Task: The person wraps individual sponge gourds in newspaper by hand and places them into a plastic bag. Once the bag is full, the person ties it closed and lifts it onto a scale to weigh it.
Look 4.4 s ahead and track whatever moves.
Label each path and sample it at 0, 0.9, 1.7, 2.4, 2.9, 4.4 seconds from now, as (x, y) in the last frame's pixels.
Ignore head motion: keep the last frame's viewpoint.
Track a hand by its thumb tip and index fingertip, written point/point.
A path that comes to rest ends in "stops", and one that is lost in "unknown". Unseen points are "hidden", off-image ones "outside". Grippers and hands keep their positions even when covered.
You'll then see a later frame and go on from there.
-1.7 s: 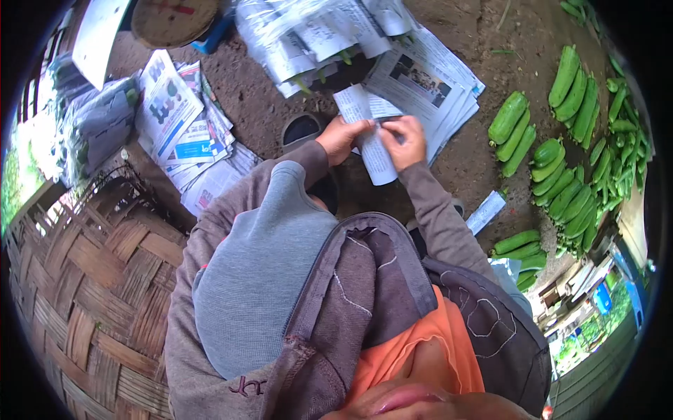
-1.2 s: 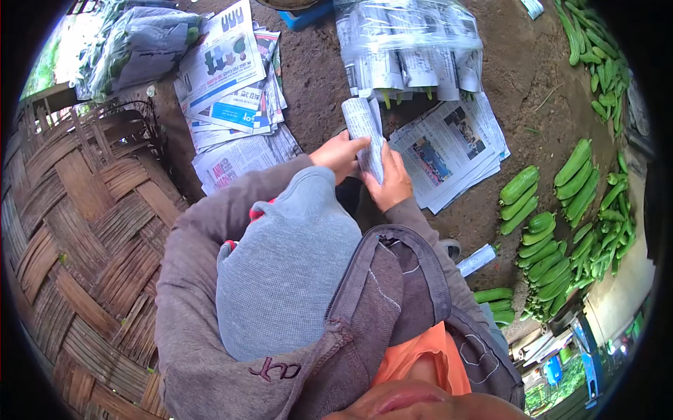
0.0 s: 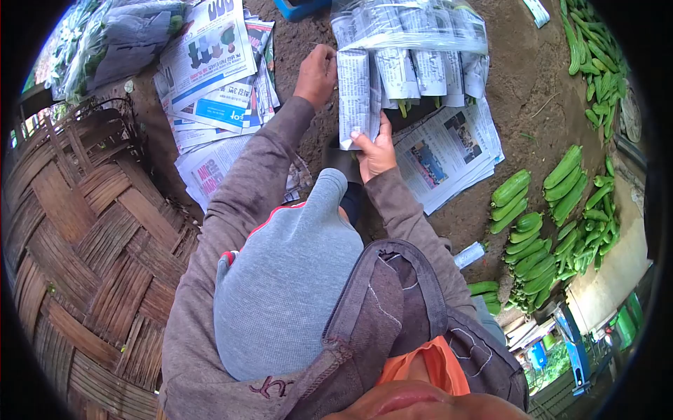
green sponge gourd: hidden hidden (556, 267) (527, 255) (498, 204) (467, 179)
left hand: (336, 59)/(333, 56) (324, 79)/(323, 72) (361, 168)/(364, 154) (395, 182)/(421, 170) (402, 181)/(419, 174) (426, 175)/(427, 172)
right hand: (353, 131)/(367, 108) (353, 128)/(360, 122) (518, 202)/(509, 197) (532, 251)/(542, 247) (501, 226)/(508, 208) (439, 188)/(446, 169)

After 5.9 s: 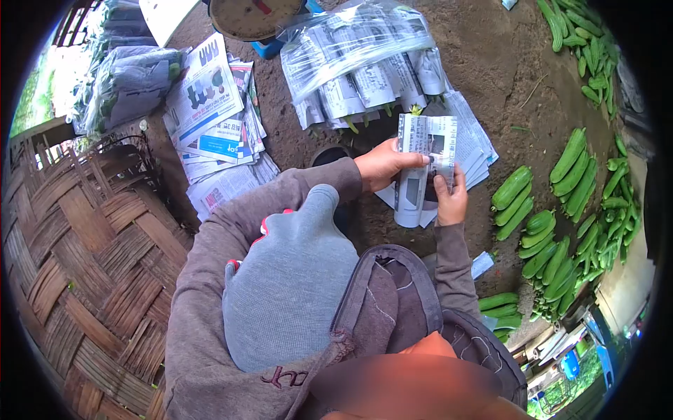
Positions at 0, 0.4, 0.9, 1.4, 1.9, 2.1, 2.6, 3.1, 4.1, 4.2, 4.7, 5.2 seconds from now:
clear plastic bag of wrapped gourds: (360, 61) (360, 61) (375, 39) (359, 62) stops
green sponge gourd: (414, 163) (433, 115) hidden hidden hidden hidden hidden hidden hidden hidden hidden hidden
green sponge gourd: (538, 235) (538, 235) (538, 235) (538, 235) (538, 235) (542, 233) (547, 241) (546, 204) (415, 178) (416, 179) (419, 181) (426, 183)
newspaper sheet: (425, 166) (436, 121) hidden hidden hidden hidden hidden hidden hidden hidden hidden hidden
newspaper sheet: (468, 147) (468, 147) (468, 147) (468, 147) (468, 147) (468, 147) (468, 147) (468, 147) (468, 147) (457, 165) (461, 170) (470, 174)
left hand: (428, 159)/(430, 149) (431, 118)/(423, 96) (384, 55)/(381, 55) (388, 188)/(408, 179) (372, 192)/(400, 181) (377, 193)/(403, 181) (379, 191)/(397, 182) (381, 197)/(396, 188) (379, 193)/(387, 187) (382, 195)/(388, 187) (392, 192)/(395, 187) (404, 186)/(406, 183)
right hand: (437, 174)/(443, 162) (428, 149)/(447, 125) (395, 84)/(409, 62) (545, 213)/(551, 212) (534, 263)/(523, 264) (525, 237)/(529, 249) (547, 248)/(543, 257) (536, 201)/(540, 196) (419, 217)/(424, 218) (420, 215)/(425, 216) (424, 214)/(430, 211) (429, 210)/(436, 210)

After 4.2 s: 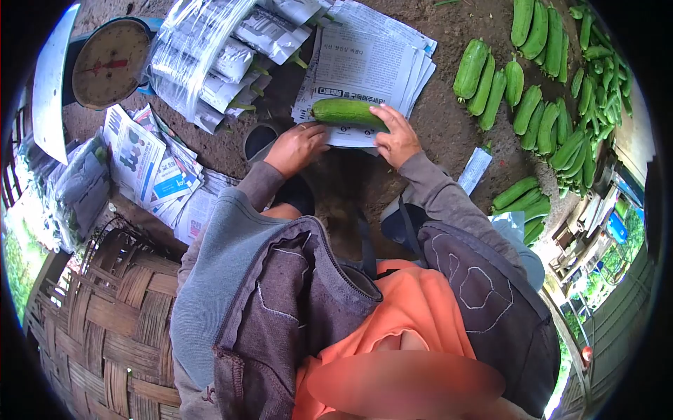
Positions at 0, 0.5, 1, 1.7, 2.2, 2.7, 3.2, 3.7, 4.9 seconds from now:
clear plastic bag of wrapped gourds: (219, 50) (219, 50) (219, 50) (219, 50) (219, 50) (219, 50) (221, 35) (202, 54) (210, 58)
green sponge gourd: (349, 112) (353, 113) (357, 112) (360, 93) (336, 126) (310, 68) (217, 141) (183, 136) hidden
newspaper sheet: (357, 82) (358, 85) (359, 85) (354, 93) (343, 129) (330, 68) (242, 133) (213, 121) hidden
left hand: (322, 148)/(324, 136) (327, 141)/(328, 134) (333, 130)/(333, 125) (313, 114)/(307, 108) (343, 119)/(346, 107) (317, 63)/(313, 48) (191, 109)/(179, 101) (166, 132)/(160, 129) (187, 153)/(180, 146)
right hand: (375, 146)/(381, 144) (378, 143)/(383, 137) (380, 137)/(387, 133) (353, 112)/(355, 92) (341, 130)/(348, 110) (323, 113)/(336, 61) (240, 157)/(241, 121) (199, 152)/(195, 121) (204, 142)/(200, 130)

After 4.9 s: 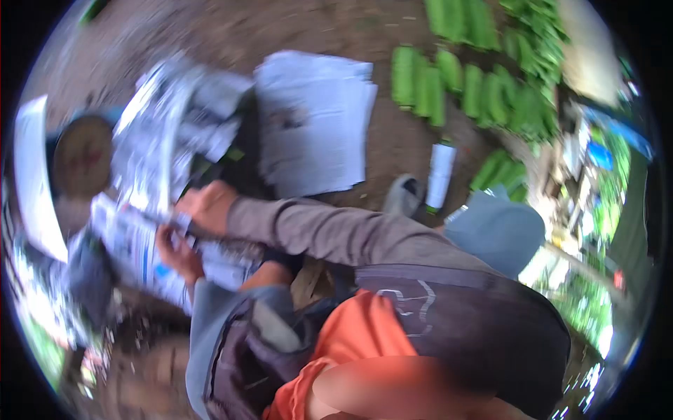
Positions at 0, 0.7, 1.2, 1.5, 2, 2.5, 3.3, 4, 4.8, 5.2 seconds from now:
green sponge gourd: hidden (471, 89) (515, 69) (391, 78) (300, 139) (307, 140) (312, 138) (289, 156) (215, 163) (213, 170)
newspaper sheet: (310, 131) (310, 131) (310, 131) (310, 131) (306, 139) (310, 133) (317, 148) (287, 160) (216, 166) (213, 174)
left hand: (177, 231)/(169, 226) (288, 208)/(293, 169) (287, 200)/(296, 170) (289, 193)/(299, 173) (282, 194)/(281, 189) (286, 183)/(286, 174) (284, 159)/(281, 150) (297, 167)/(300, 155) (212, 168)/(211, 144) (163, 187)/(153, 185)
right hand: (190, 218)/(184, 208) (459, 101)/(475, 112) (540, 88)/(540, 80) (390, 87)/(379, 67) (321, 172)/(314, 153) (341, 159)/(341, 150) (333, 181)/(323, 167) (303, 170)/(301, 150) (247, 194)/(232, 147) (235, 188)/(228, 152)

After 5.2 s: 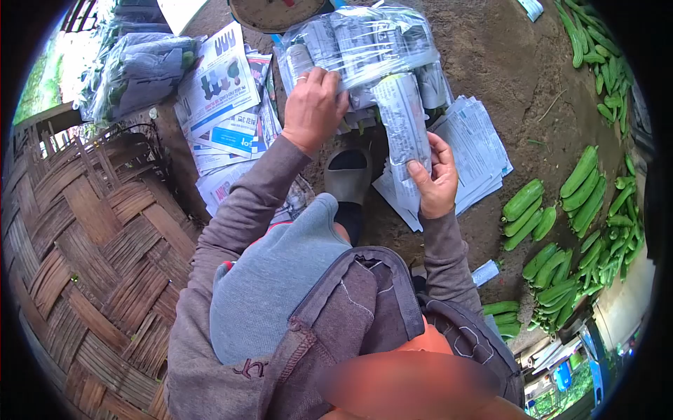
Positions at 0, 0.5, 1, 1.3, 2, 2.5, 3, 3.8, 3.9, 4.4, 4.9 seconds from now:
clear plastic bag of wrapped gourds: (363, 58) (361, 57) (349, 65) (354, 71) (342, 77) stops
green sponge gourd: (404, 131) (381, 114) (356, 116) hidden hidden hidden hidden hidden hidden hidden hidden
green sponge gourd: (550, 269) (550, 269) (550, 269) (550, 269) (550, 269) (547, 268) (564, 280) (449, 169) stops
newspaper sheet: (404, 134) (383, 120) (357, 120) hidden hidden hidden hidden hidden hidden hidden hidden
newspaper sheet: (466, 155) (466, 155) (466, 155) (466, 155) (466, 155) (466, 155) (466, 155) (466, 155) (466, 155) (451, 171) (455, 173)
left hand: (344, 91)/(338, 79) (351, 74)/(347, 70) (327, 103)/(324, 94) (321, 112)/(323, 103) (375, 202)/(405, 186) (386, 192)/(413, 181) (387, 197)/(415, 179) (388, 187)/(408, 177) (388, 188)/(407, 177) (388, 181)/(409, 172) (398, 203)/(408, 194)
right hand: (410, 162)/(424, 133) (382, 137)/(399, 113) (355, 140)/(369, 92) (347, 136)/(359, 104) (530, 264)/(527, 270) (526, 261)/(528, 274) (579, 290)/(576, 274) (400, 221)/(408, 206) (403, 218)/(409, 205) (400, 216)/(409, 198) (412, 220)/(419, 219)

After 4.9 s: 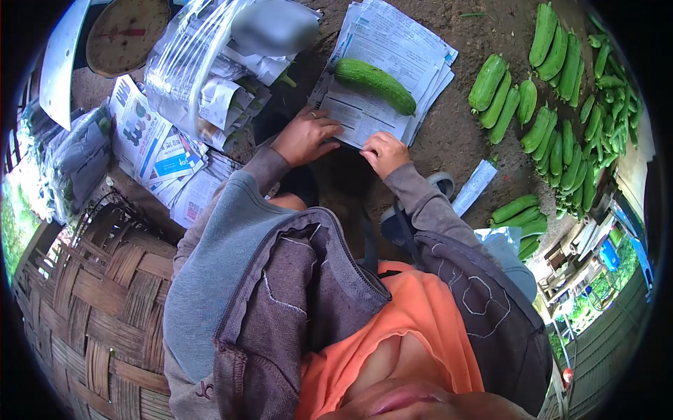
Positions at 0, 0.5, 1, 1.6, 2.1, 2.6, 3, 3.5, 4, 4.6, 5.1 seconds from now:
clear plastic bag of wrapped gourds: (205, 68) (205, 68) (205, 68) (205, 68) (205, 68) (204, 32) (186, 48) (190, 41) (193, 45) (197, 62) (221, 58)
green sponge gourd: (376, 82) (370, 81) (371, 109) (351, 91) (332, 96) (283, 77) (231, 87) (215, 104) (211, 91) hidden hidden
newspaper sheet: (379, 84) (377, 93) (372, 91) (349, 89) (344, 93) (297, 75) (246, 86) (226, 103) (229, 92) hidden hidden
left hand: (333, 145)/(340, 130) (334, 141)/(335, 136) (343, 110)/(344, 105) (348, 106)/(352, 106) (325, 77)/(339, 67) (211, 63)/(199, 63) (176, 76)/(174, 67) (170, 77)/(166, 69) (172, 89)/(169, 83) (157, 127)/(150, 121) (163, 128)/(188, 105)
right hand: (362, 154)/(368, 150) (379, 104)/(386, 75) (379, 129)/(384, 119) (356, 112)/(366, 88) (354, 118)/(369, 77) (314, 112)/(322, 74) (251, 121)/(246, 80) (204, 120)/(212, 78) (249, 122)/(230, 78) (210, 60)/(211, 30) outside/(240, 10)

